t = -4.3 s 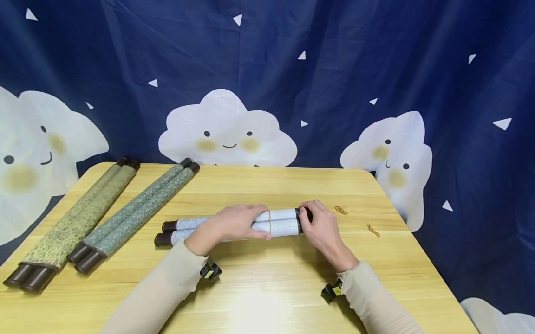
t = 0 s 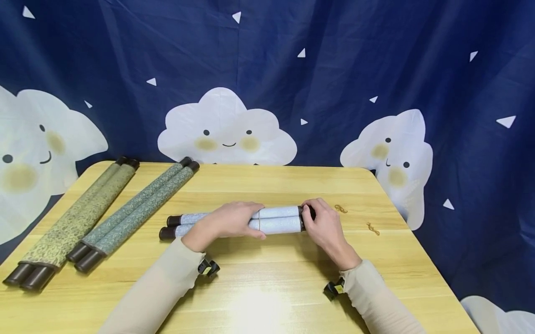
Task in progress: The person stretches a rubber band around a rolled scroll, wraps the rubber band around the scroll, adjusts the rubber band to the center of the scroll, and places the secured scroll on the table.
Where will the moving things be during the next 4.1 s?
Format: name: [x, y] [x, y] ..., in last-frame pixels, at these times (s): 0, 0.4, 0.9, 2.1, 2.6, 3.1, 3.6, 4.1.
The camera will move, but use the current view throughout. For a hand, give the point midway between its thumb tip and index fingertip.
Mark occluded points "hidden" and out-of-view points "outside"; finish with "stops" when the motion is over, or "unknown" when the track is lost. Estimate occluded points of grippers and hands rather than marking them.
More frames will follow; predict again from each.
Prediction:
left hand: [263, 224] [263, 224] [262, 225] [257, 226] [265, 221] [258, 224] [251, 227] [261, 225]

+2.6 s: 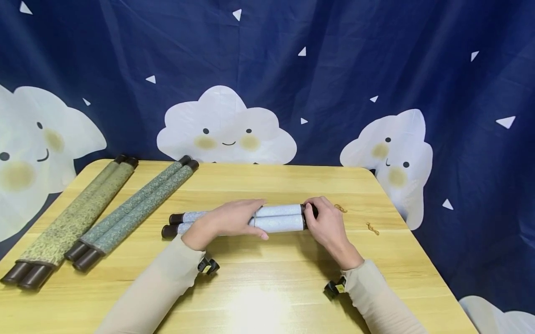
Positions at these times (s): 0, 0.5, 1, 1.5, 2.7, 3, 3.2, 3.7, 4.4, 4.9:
light blue rolled scroll: [242, 222] [243, 221] [242, 221] [244, 220] [245, 219] [246, 219] [247, 219] [246, 219] [245, 213] [247, 199]
tan rubber band: [255, 221] [254, 220] [251, 220] [251, 220] [248, 218] [248, 220] [248, 218] [247, 218] [247, 213] [249, 199]
left hand: [265, 220] [258, 223] [251, 227] [260, 224] [250, 219] [256, 217] [254, 218] [240, 220] [239, 215] [241, 200]

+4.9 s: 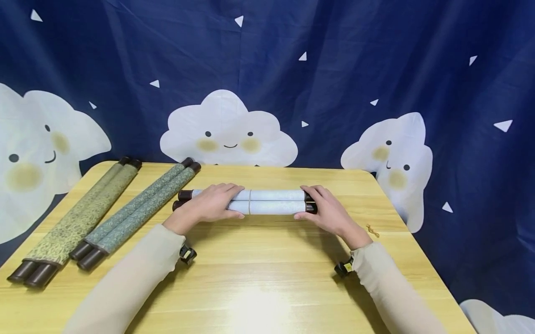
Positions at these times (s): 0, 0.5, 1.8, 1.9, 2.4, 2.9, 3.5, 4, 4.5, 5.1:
tan rubber band: hidden hidden hidden hidden hidden hidden [338, 213] [337, 210] [334, 205] [304, 202]
left hand: [242, 202] [244, 196] [247, 199] [246, 199] [245, 196] [242, 199] [232, 195] [233, 196] [232, 195] [248, 197]
right hand: [297, 201] [296, 195] [294, 199] [293, 199] [297, 195] [321, 191] [340, 208] [338, 211] [332, 206] [302, 201]

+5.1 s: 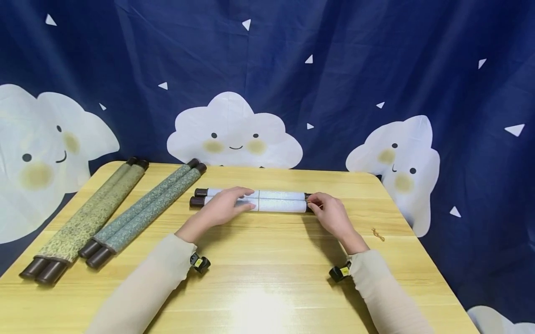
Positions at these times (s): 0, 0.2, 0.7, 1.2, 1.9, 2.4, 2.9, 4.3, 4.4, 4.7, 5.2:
tan rubber band: [308, 204] [299, 203] [279, 208] [276, 217] stops
left hand: [253, 198] [258, 200] [268, 208] [276, 217] [269, 221] [270, 217] [271, 219] [272, 222] [270, 220] [270, 213] [270, 215]
right hand: [307, 203] [299, 203] [281, 211] [275, 219] [274, 221] [273, 219] [275, 217] [273, 223] [274, 220] stops

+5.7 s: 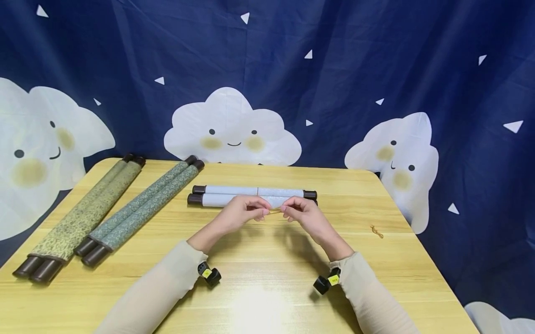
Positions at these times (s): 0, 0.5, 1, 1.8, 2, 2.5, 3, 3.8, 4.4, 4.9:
tan rubber band: [275, 210] [274, 207] [274, 204] [275, 211] [273, 212] [270, 211] [278, 202] [289, 197] [281, 207] [282, 203]
right hand: [280, 210] [282, 208] [286, 203] [279, 212] [277, 214] [280, 216] [291, 205] [310, 186] [289, 201] [293, 199]

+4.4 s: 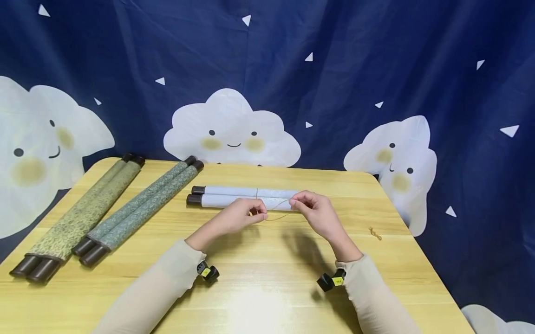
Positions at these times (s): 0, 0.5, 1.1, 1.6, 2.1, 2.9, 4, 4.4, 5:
tan rubber band: [280, 209] [282, 205] [291, 208] [296, 207] [298, 208] [290, 209] [294, 211] stops
teal patterned rolled scroll: [142, 208] [142, 208] [142, 208] [142, 208] [142, 208] [143, 207] [157, 192] [171, 196] [198, 210]
left hand: [265, 218] [264, 216] [233, 204] [198, 187] [178, 179] [178, 176] [184, 169] [209, 173] [237, 195]
right hand: [289, 203] [292, 201] [296, 199] [298, 198] [298, 198] [293, 202] [294, 204] [296, 203] [298, 199]

